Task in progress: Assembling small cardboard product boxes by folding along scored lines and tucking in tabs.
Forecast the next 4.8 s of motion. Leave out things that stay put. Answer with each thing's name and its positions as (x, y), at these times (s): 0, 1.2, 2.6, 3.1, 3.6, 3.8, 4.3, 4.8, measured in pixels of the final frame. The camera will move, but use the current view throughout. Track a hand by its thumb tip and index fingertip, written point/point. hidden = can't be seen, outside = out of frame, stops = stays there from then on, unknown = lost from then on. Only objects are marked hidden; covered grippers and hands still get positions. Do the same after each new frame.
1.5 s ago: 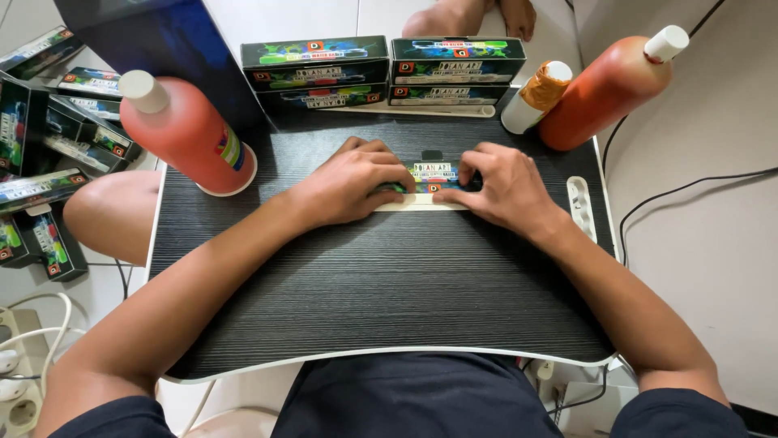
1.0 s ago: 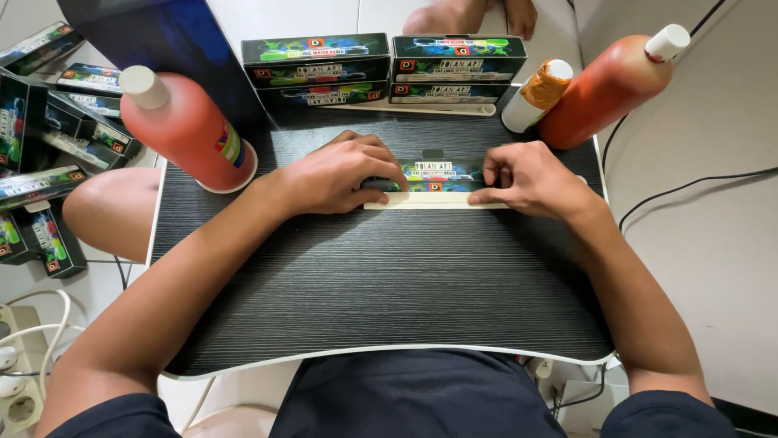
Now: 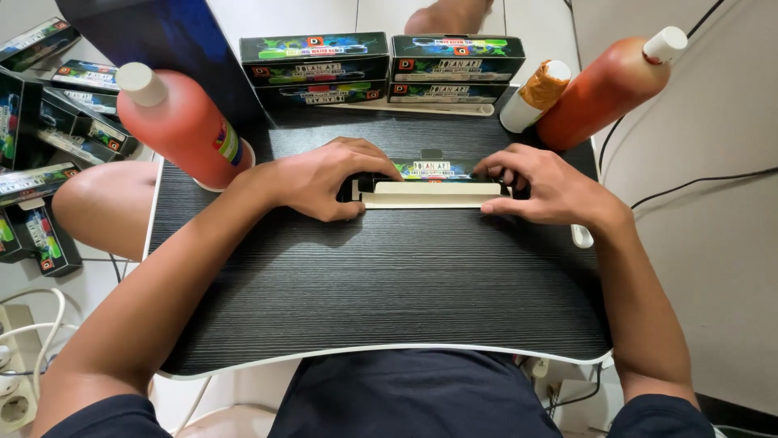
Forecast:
flat printed cardboard box blank: (434, 184) (434, 186) (435, 185) (434, 185) (434, 185) (434, 185) (433, 185) (438, 207)
left hand: (354, 207)/(394, 177) (373, 193)/(379, 206) (382, 210)/(369, 192) (384, 210)/(382, 185) (379, 199)/(369, 194) (380, 194)/(371, 189) (383, 207)/(385, 177) (378, 220)/(396, 207)
right hand: (483, 211)/(484, 172) (502, 199)/(487, 203) (486, 215)/(494, 200) (479, 220)/(481, 186) (487, 206)/(493, 201) (487, 199)/(490, 194) (483, 213)/(483, 184) (494, 237)/(496, 213)

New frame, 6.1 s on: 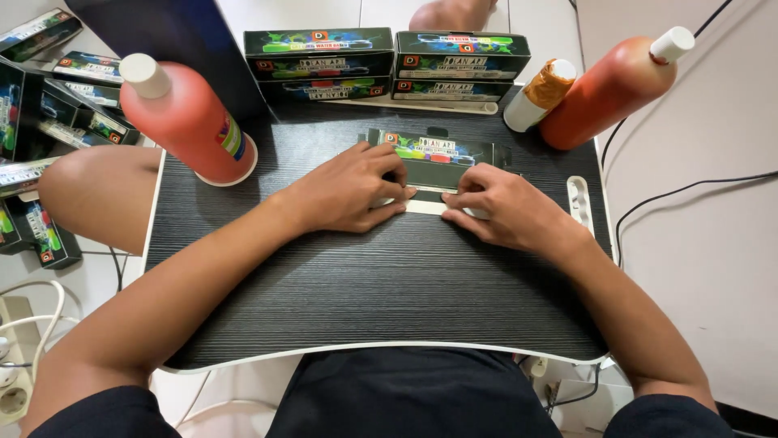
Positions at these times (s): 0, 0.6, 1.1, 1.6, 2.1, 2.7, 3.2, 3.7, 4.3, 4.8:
flat printed cardboard box blank: (434, 172) (435, 172) (434, 174) (435, 174) (436, 192) (432, 197) (433, 197) (434, 201) (431, 206) (432, 207)
left hand: (402, 206)/(396, 201) (386, 212)/(376, 205) (388, 218)/(370, 201) (386, 210)/(417, 184) (394, 249)/(391, 225) (396, 204)/(416, 155) (396, 206)/(411, 137) (399, 205)/(413, 143) (399, 193)/(406, 175) (397, 187)/(422, 176)
right hand: (450, 215)/(459, 210) (485, 210)/(484, 211) (472, 219)/(484, 207) (472, 226)/(478, 195) (473, 258)/(479, 238) (454, 232)/(459, 151) (455, 230)/(459, 145) (456, 229)/(459, 149) (451, 200)/(462, 186) (446, 190)/(462, 184)

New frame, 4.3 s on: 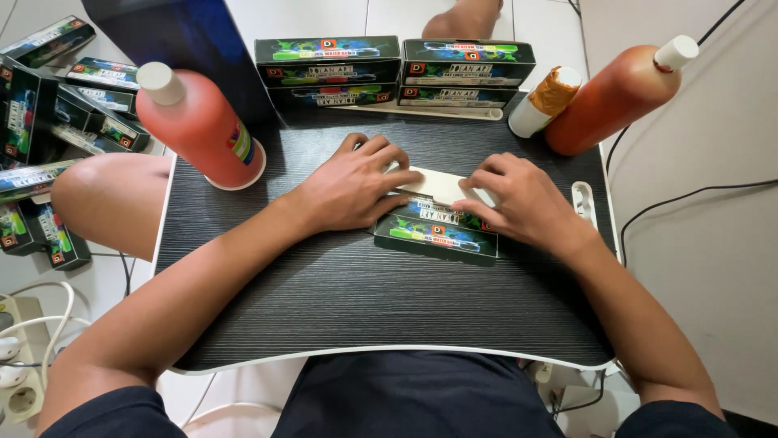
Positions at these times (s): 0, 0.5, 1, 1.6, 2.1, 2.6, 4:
left hand: (406, 197)/(413, 179) (404, 191)/(429, 180) (405, 188)/(431, 186) (405, 195)/(431, 151) (402, 196)/(421, 177) (414, 199)/(416, 193) (404, 195)/(404, 167)
right hand: (457, 205)/(469, 191) (453, 194)/(468, 188) (446, 195)/(467, 181) (471, 211)/(473, 164) (485, 213)/(488, 185) (474, 212)/(466, 195) (467, 205)/(502, 180)

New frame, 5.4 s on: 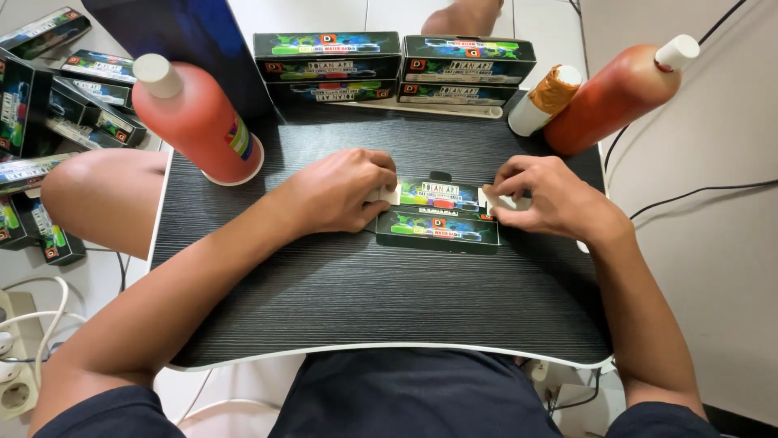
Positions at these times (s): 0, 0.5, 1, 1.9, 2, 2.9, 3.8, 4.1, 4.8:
left hand: (384, 206)/(381, 196) (396, 209)/(391, 182) (405, 162)/(396, 158) (395, 165)/(382, 142) (396, 164)/(380, 139) (398, 190)/(398, 114) (410, 175)/(420, 142) (407, 177)/(416, 157) (402, 178)/(399, 172)
right hand: (494, 209)/(492, 202) (484, 218)/(492, 198) (493, 176)/(492, 175) (485, 177)/(515, 167) (486, 175)/(523, 167) (484, 177)/(520, 153) (463, 194)/(456, 163) (464, 194)/(465, 163) (475, 183)/(477, 165)

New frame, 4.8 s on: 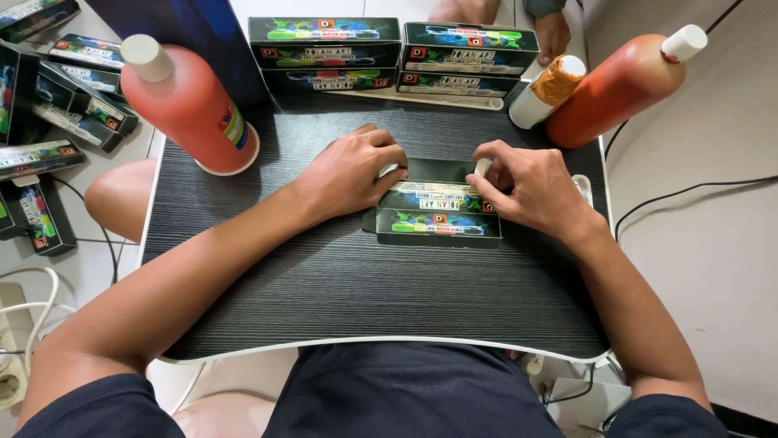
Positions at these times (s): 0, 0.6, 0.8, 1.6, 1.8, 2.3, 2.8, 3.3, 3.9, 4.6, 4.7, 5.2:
left hand: (401, 173)/(397, 167) (397, 170)/(394, 166) (400, 168)/(393, 166) (403, 167)/(396, 164) (404, 167)/(397, 163) (404, 163)/(397, 161) (402, 168)/(397, 161) (404, 171)/(401, 162) (406, 185)/(401, 167) (404, 186)/(406, 158) (408, 183)/(418, 162) (398, 169)/(394, 156)

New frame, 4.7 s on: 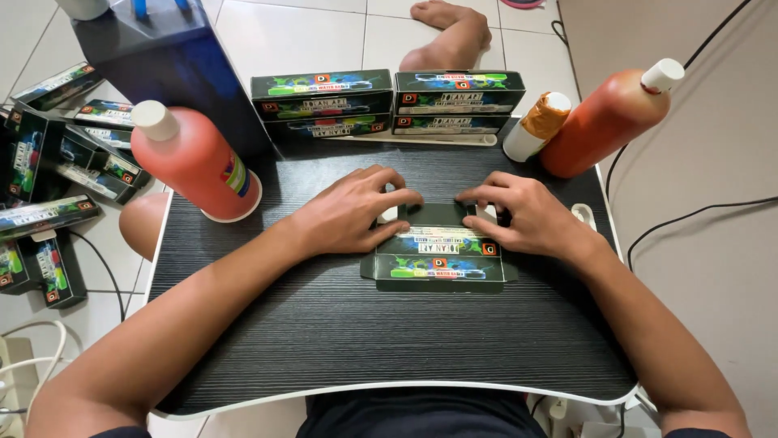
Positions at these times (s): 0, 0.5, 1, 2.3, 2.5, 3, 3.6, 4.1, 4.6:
left hand: (405, 223)/(414, 203) (394, 211)/(390, 199) (359, 213)/(369, 201) (339, 242)/(375, 215) (339, 237)/(375, 215) (335, 240)/(375, 216) (372, 228)/(375, 213) (376, 219)/(368, 214) (372, 225)/(369, 218)
right hand: (468, 223)/(462, 201) (471, 222)/(474, 201) (511, 223)/(517, 202) (519, 257)/(496, 225) (518, 253)/(496, 226) (497, 247)/(495, 227) (478, 250)/(502, 227) (494, 235)/(510, 237) (490, 233)/(507, 233)

